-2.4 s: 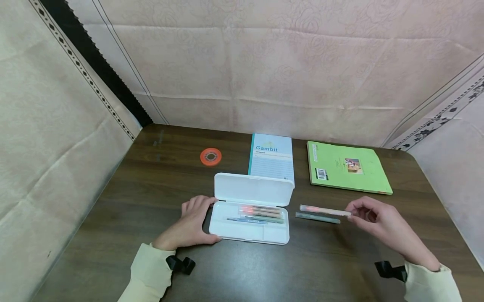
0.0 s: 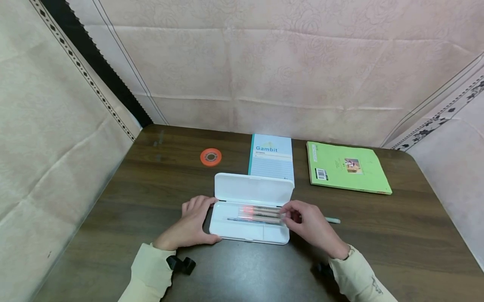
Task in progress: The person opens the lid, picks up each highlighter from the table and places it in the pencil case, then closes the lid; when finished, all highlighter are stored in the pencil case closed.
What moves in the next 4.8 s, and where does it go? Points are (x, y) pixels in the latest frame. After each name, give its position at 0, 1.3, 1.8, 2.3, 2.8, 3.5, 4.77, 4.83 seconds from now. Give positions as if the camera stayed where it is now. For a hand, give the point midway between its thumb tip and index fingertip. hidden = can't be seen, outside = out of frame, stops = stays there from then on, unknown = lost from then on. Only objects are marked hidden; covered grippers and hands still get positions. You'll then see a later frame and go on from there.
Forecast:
green highlighter: (329, 220) (329, 220) (318, 218) (318, 219) (320, 218) (322, 207) (251, 226) (250, 227)
right hand: (281, 218) (338, 212) (339, 218) (335, 222) (338, 222) (342, 214) (269, 228) (267, 229)

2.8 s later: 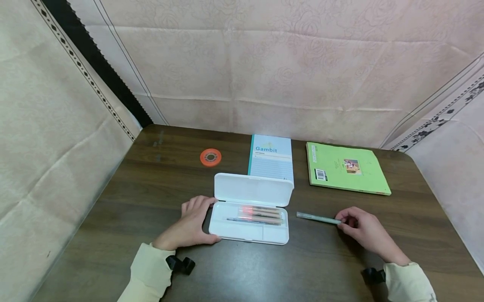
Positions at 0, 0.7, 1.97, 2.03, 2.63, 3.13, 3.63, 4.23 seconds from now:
green highlighter: (319, 218) (321, 207) (251, 226) (249, 227) (240, 229) stops
right hand: (338, 222) (341, 214) (268, 228) (267, 229) (256, 229) (263, 217) (286, 188) (286, 183)

